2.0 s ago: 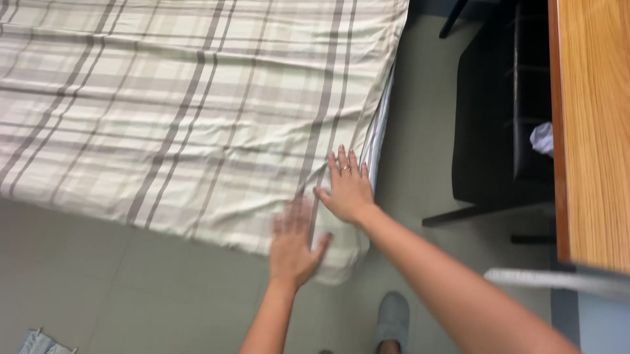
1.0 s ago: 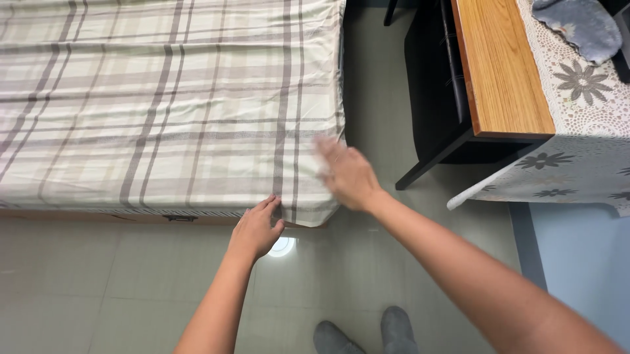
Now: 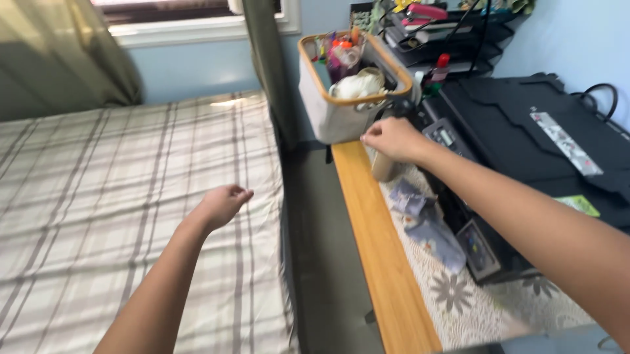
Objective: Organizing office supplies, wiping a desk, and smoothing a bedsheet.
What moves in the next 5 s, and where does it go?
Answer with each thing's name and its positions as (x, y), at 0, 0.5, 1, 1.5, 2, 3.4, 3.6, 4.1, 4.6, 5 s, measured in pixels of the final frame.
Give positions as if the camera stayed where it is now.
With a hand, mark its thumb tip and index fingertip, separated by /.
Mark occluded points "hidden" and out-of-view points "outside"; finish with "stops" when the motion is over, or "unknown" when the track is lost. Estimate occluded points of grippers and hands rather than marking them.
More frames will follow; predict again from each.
grey fabric basket with wooden rim, filled with supplies: (352, 87) (352, 87) (348, 114) (351, 119) (326, 129) (268, 226) (269, 225) (270, 220) (270, 214) (270, 210)
left hand: (253, 194)/(243, 196) (296, 79)/(287, 93) (312, 68)/(306, 77) (309, 67)/(305, 76) (277, 77)/(274, 85) (213, 217)/(207, 226) (213, 216)/(210, 225) (211, 226)/(210, 227) stops
right hand: (362, 140)/(370, 139) (393, 54)/(398, 60) (386, 73)/(396, 70) (384, 78)/(390, 67) (360, 84)/(364, 80) (286, 182)/(288, 175) (283, 184)/(285, 176) (288, 200)/(289, 194) (287, 201)/(292, 195) (285, 189)/(289, 176)

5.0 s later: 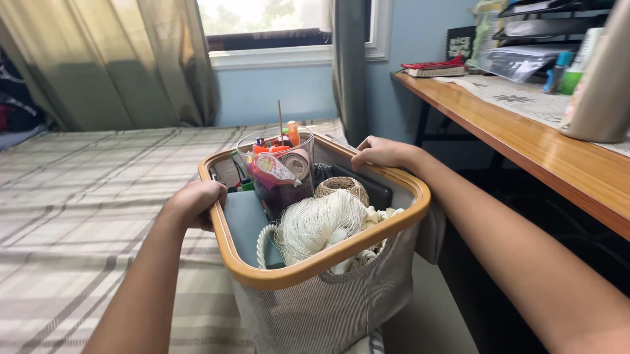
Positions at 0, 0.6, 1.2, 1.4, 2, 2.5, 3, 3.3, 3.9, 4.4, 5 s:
grey fabric basket with wooden rim, filled with supplies: (315, 231) (319, 216) (328, 220) (337, 218) (378, 202) (387, 193) (413, 182) (435, 182) (474, 202) (482, 236) (485, 246)
left hand: (222, 199)/(222, 202) (226, 188)/(224, 194) (235, 176)/(233, 183) (246, 167)/(244, 175) (290, 141)/(291, 143) (302, 133)/(302, 136) (335, 121)/(333, 124) (357, 114)/(356, 123) (378, 182)/(369, 193) (391, 207)/(382, 217) (410, 216)/(402, 223)
right hand: (354, 167)/(362, 154) (345, 151)/(341, 158) (365, 157)/(370, 161) (376, 155)/(381, 159) (413, 139)/(414, 143) (421, 138)/(422, 142) (446, 139)/(449, 142) (464, 142)/(464, 142) (491, 153)/(489, 147) (507, 192)/(502, 185) (508, 209)/(500, 201)

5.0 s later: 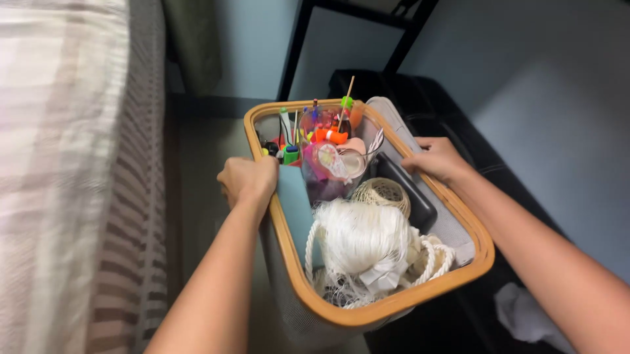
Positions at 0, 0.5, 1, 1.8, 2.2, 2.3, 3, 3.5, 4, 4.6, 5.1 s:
grey fabric basket with wooden rim, filled with supplies: (364, 214) (376, 201) (422, 185) (417, 188) (410, 191) (400, 189) (420, 196) (438, 174) (439, 170) (444, 163) (449, 144)
left hand: (273, 164)/(263, 171) (280, 144)/(268, 150) (314, 129)/(301, 131) (348, 131)/(335, 141) (350, 138)/(344, 145) (352, 137)/(345, 145) (367, 148)/(368, 147) (338, 198)/(343, 179) (277, 180)/(277, 170) (249, 174)/(269, 139) (238, 173)/(256, 151)
right hand: (405, 165)/(400, 151) (415, 153)/(411, 139) (455, 132)/(452, 118) (457, 143)/(469, 122) (441, 143)/(446, 136) (432, 150)/(439, 145) (373, 171)/(367, 136) (400, 143)/(396, 109) (395, 144)/(398, 110) (403, 148)/(398, 114) (420, 123)/(412, 96)

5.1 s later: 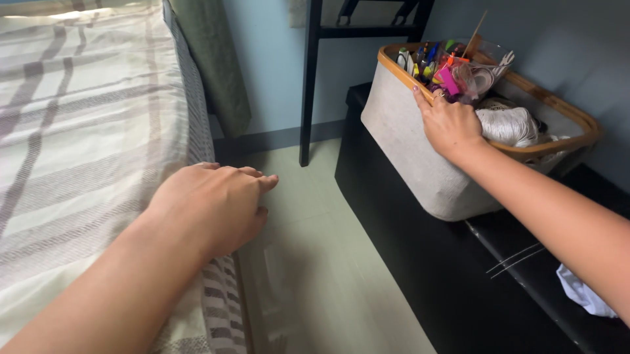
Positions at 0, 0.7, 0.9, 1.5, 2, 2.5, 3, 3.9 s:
grey fabric basket with wooden rim, filled with supplies: (472, 128) (489, 116) (491, 122) (494, 123) (504, 124) (500, 122) (493, 120) hidden
left hand: (254, 209)/(269, 181) (260, 221)/(266, 197) (263, 222)/(275, 194) (269, 224)/(281, 198) (276, 226)/(284, 200) (276, 226)/(284, 199) (276, 225)/(283, 201) (160, 211)/(169, 179)
right hand: (433, 114)/(417, 87) (443, 121)/(438, 96) (431, 164)/(435, 130) (433, 158)/(433, 130) (434, 149)/(433, 117) (441, 146)/(447, 104) (432, 146)/(442, 110) (304, 151)/(298, 111)

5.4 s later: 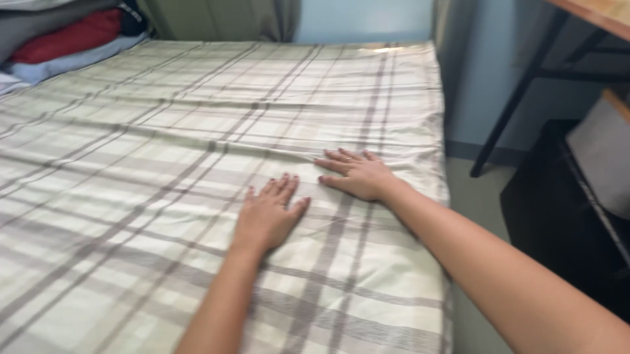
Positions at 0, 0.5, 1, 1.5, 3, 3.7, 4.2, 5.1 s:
left hand: (307, 201)/(294, 176) (294, 238)/(287, 204) (273, 353)/(227, 316) outside unknown
right hand: (322, 184)/(317, 161) (330, 209)/(327, 179) (384, 279)/(382, 241) (396, 299)/(419, 333) unknown

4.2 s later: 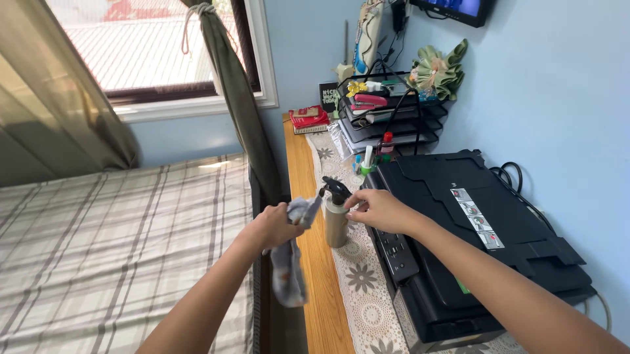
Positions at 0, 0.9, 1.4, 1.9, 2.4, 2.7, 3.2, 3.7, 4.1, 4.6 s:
blue-grey patterned cleaning cloth: (289, 246) (333, 135) (342, 152) (335, 155) (327, 153) (320, 138) (313, 145) (306, 159) (335, 145) (324, 147)
left hand: (303, 231)/(283, 217) (331, 115)/(327, 124) (332, 158)/(332, 154) (328, 162)/(326, 155) (319, 146)/(320, 141) (304, 132)/(306, 133) (304, 125)/(306, 125) (305, 127)/(307, 126) (315, 143)/(321, 137) (307, 140)/(311, 132)
right hand: (349, 217)/(347, 208) (322, 138)/(328, 109) (341, 149)/(345, 141) (331, 157)/(336, 147) (327, 157)/(323, 144) (318, 145)/(314, 131) (312, 150)/(305, 141) (311, 159)/(306, 147) (329, 149)/(327, 145) (317, 152)/(314, 143)

